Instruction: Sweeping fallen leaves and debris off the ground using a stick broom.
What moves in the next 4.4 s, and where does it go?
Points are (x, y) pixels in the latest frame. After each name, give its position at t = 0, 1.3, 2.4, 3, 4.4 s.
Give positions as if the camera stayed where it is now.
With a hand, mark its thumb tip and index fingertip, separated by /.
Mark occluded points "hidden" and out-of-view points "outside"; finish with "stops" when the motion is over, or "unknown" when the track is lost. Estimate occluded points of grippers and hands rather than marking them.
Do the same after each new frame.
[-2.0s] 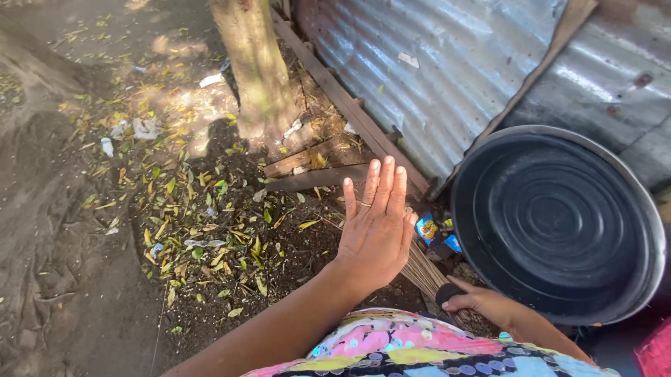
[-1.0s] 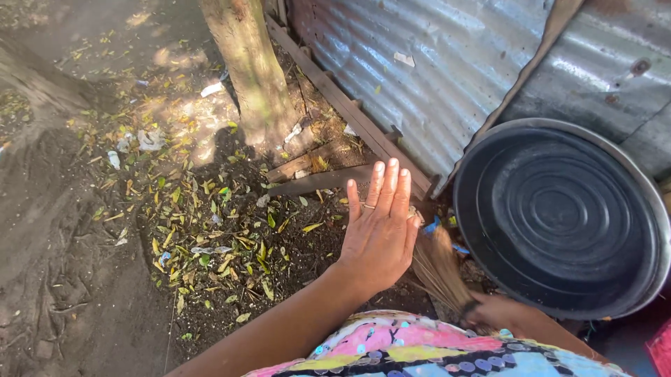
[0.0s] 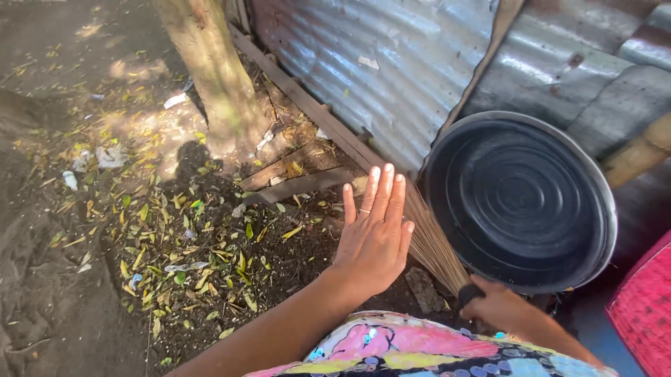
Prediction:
stick broom: (436, 251) (438, 284) (426, 237) (422, 249) (375, 213)
blue and yellow snack wrapper: hidden (424, 223) (407, 253) (408, 270) (280, 236)
left hand: (410, 225)/(397, 177) (406, 229)/(390, 185) (396, 236)/(379, 190) (401, 245)/(382, 198) (336, 242)/(314, 199)
right hand: (462, 314)/(464, 288) (481, 331)/(466, 302) (472, 314)/(469, 267) (464, 320)/(462, 269) (396, 256)/(397, 243)

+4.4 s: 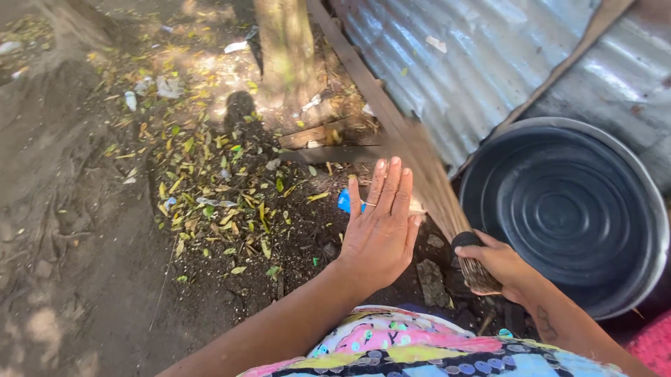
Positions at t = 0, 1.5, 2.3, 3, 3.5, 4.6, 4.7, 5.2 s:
stick broom: (442, 204) (320, 162) (303, 173) (306, 159) (258, 143) (156, 148) (158, 152) (122, 194)
blue and yellow snack wrapper: (348, 202) (137, 295) stops
left hand: (415, 220)/(404, 172) (240, 164)/(221, 124) (253, 119)/(227, 80) (253, 108)/(225, 75) (213, 116)/(180, 80) (192, 137)/(157, 102) (187, 141)/(149, 108) (169, 170)/(117, 144)
right hand: (456, 252)/(457, 239) (318, 177)/(322, 182) (294, 171)/(293, 178) (299, 147)/(299, 152) (262, 157)/(260, 162) (180, 121)/(166, 146) (194, 138)/(179, 159) (181, 191)/(174, 216)

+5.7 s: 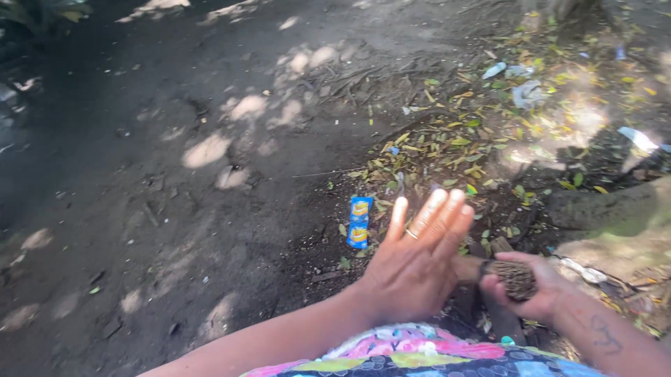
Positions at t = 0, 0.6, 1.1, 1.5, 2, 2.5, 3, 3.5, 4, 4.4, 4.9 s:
stick broom: (477, 271) (315, 282) (412, 231) (389, 292) (429, 257) (370, 187) (379, 287) (290, 241) (387, 229) (290, 281) (383, 206)
blue and yellow snack wrapper: (360, 222) (360, 222) (360, 222) (360, 222) (360, 222) (360, 222) (360, 222) (350, 206) (352, 208) (415, 159) (415, 159)
left hand: (451, 273)/(464, 207) (410, 272)/(406, 210) (352, 272)/(334, 215) (342, 271)/(329, 217) (350, 274)/(339, 219) (373, 278)/(363, 221) (369, 284)/(360, 228) (357, 282)/(349, 229) (363, 285)/(356, 230) (368, 283)/(361, 228) (366, 280)/(364, 228)
right hand: (499, 254)/(493, 270) (418, 273)/(408, 283) (401, 287)/(399, 293) (407, 276)/(403, 290) (486, 283)/(467, 298) (373, 274)/(364, 280) (376, 263)/(366, 266) (308, 258)/(300, 254) (346, 251)/(336, 242) (363, 262)/(359, 264) (357, 252)/(342, 252)

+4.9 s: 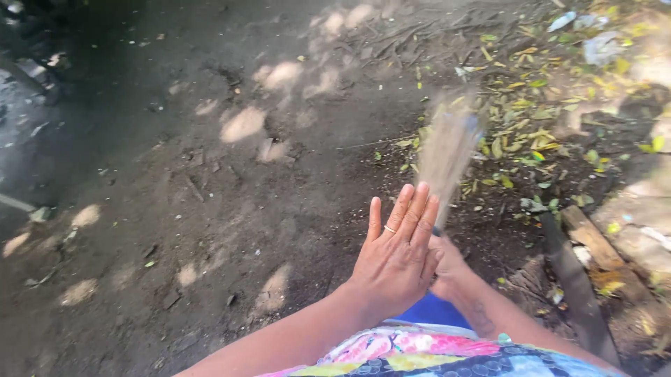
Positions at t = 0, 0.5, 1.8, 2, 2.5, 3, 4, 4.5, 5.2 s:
stick broom: (442, 173) (472, 230) (379, 205) (364, 246) (504, 174) (476, 236) (519, 192) (452, 167) (470, 142)
left hand: (436, 254)/(432, 197) (453, 252)/(448, 194) (473, 248)/(478, 191) (475, 246)/(480, 188) (466, 239)/(472, 183) (470, 233)/(473, 179) (469, 235)/(476, 181) (477, 231)/(485, 176) (476, 229)/(484, 172)
right hand: (415, 224)/(397, 224) (477, 235)/(471, 243) (455, 220)/(449, 222) (468, 220)/(463, 224) (447, 208)/(428, 207) (472, 226)/(465, 229) (474, 253)/(476, 252) (452, 218)/(433, 211) (443, 204)/(417, 203)

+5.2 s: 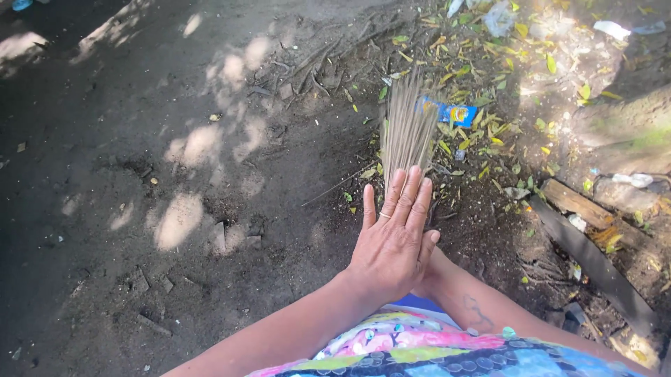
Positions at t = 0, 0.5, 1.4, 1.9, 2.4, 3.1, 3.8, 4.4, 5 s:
stick broom: (405, 152) (479, 202) (459, 180) (450, 202) (330, 206) (393, 176) (415, 196) (443, 169) (491, 164)
blue and yellow snack wrapper: (448, 112) (448, 112) (432, 121) (512, 113) stops
left hand: (432, 237)/(424, 181) (435, 233)/(427, 179) (412, 232)/(400, 178) (411, 229)/(397, 175) (414, 225)/(403, 172) (419, 221)/(410, 166) (414, 220)/(404, 165) (415, 219)/(406, 166) (446, 214)/(441, 159)
right hand: (397, 217)/(372, 222) (475, 240)/(473, 247) (428, 249)/(435, 245) (446, 230)/(442, 237) (389, 225)/(367, 237) (403, 223)/(385, 232) (409, 230)/(404, 232) (421, 233)/(417, 235) (464, 228)/(460, 233)

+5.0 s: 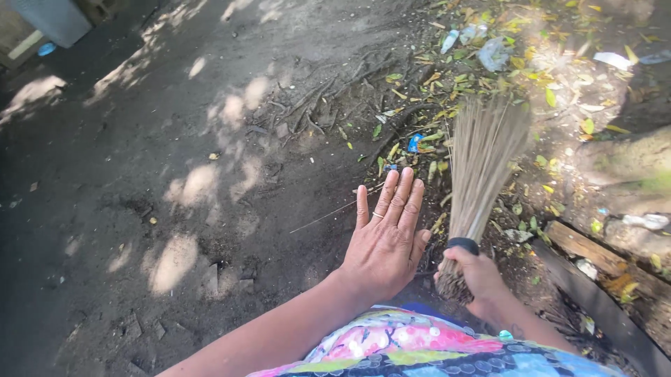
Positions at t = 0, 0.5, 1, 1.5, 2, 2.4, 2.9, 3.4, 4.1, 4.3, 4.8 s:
stick broom: (475, 188) (504, 230) (485, 279) (510, 238) (518, 241) (548, 235) (537, 250) (519, 285) (543, 277) (538, 229) (538, 235)
left hand: (424, 234)/(416, 182) (470, 236)/(467, 184) (495, 234)/(496, 180) (506, 236)/(507, 183) (513, 239)/(516, 186) (518, 236)/(521, 182) (530, 235)/(537, 181) (530, 227)/(542, 174) (523, 203)/(546, 152) (532, 209)/(556, 157) (537, 216)/(558, 165)
right hand: (451, 251)/(448, 256) (514, 251)/(507, 256) (489, 261)/(480, 274) (532, 265)/(517, 274) (526, 292)/(510, 309) (567, 279)/(556, 288) (555, 264)/(546, 272) (559, 302)/(542, 310) (530, 256)/(524, 260) (530, 217)/(523, 221) (548, 226)/(537, 230)

